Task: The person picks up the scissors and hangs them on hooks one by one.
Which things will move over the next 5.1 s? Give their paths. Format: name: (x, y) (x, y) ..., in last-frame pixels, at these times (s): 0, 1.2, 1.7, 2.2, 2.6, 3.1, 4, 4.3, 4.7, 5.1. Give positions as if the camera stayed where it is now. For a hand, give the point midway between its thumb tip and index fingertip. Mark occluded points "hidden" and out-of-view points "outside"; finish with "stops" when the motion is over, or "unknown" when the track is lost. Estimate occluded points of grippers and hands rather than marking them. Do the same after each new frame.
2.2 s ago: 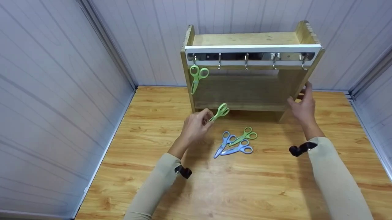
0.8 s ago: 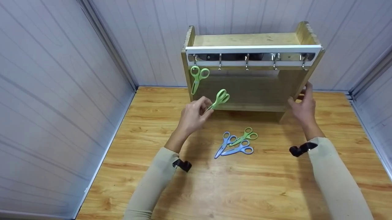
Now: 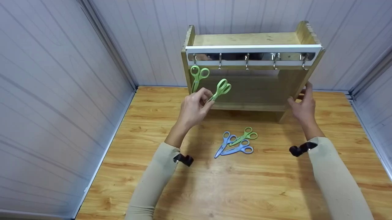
green scissors: (219, 92) (217, 83) (217, 81) (217, 81) (218, 81) (219, 80) stops
left hand: (210, 98) (209, 90) (210, 88) (211, 88) (212, 89) (211, 94) (210, 94) (210, 95) (210, 97) (208, 100)

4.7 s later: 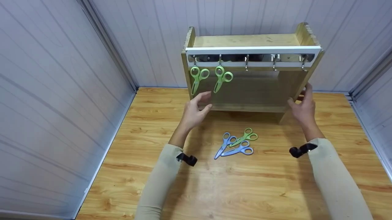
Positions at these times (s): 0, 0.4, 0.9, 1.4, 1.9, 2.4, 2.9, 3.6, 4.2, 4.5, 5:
left hand: (210, 98) (208, 101) (205, 106) (204, 113) (207, 120) (211, 125) (215, 130) (220, 138) (220, 143) (221, 145) (220, 147)

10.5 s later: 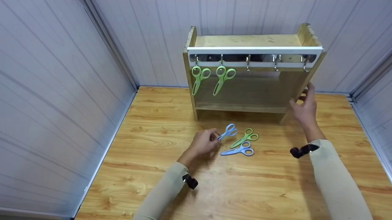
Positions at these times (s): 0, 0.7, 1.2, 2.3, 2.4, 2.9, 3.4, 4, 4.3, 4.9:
blue scissors: (226, 133) (226, 128) (227, 126) (232, 117) (233, 116) (236, 113) (238, 106) (240, 99) (242, 97) (243, 89)
left hand: (218, 138) (218, 133) (219, 130) (223, 122) (224, 121) (228, 118) (230, 112) (232, 105) (234, 103) (235, 96)

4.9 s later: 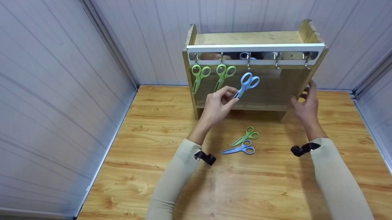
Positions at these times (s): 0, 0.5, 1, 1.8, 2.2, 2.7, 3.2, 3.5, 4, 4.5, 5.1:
blue scissors: (244, 87) (245, 84) (245, 81) stops
left hand: (236, 95) (238, 91) (237, 89) (240, 88) (239, 88) (239, 89) (237, 90) (236, 91) (235, 91) (234, 95) (232, 101)

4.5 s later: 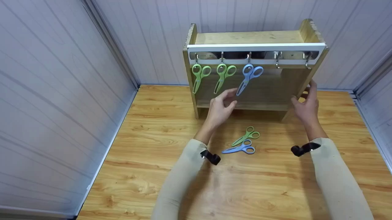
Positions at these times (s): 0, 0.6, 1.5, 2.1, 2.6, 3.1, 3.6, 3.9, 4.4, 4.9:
left hand: (235, 94) (232, 101) (233, 112) (237, 121) (238, 127) (241, 130) (238, 132) (239, 134) (239, 138) (239, 139)

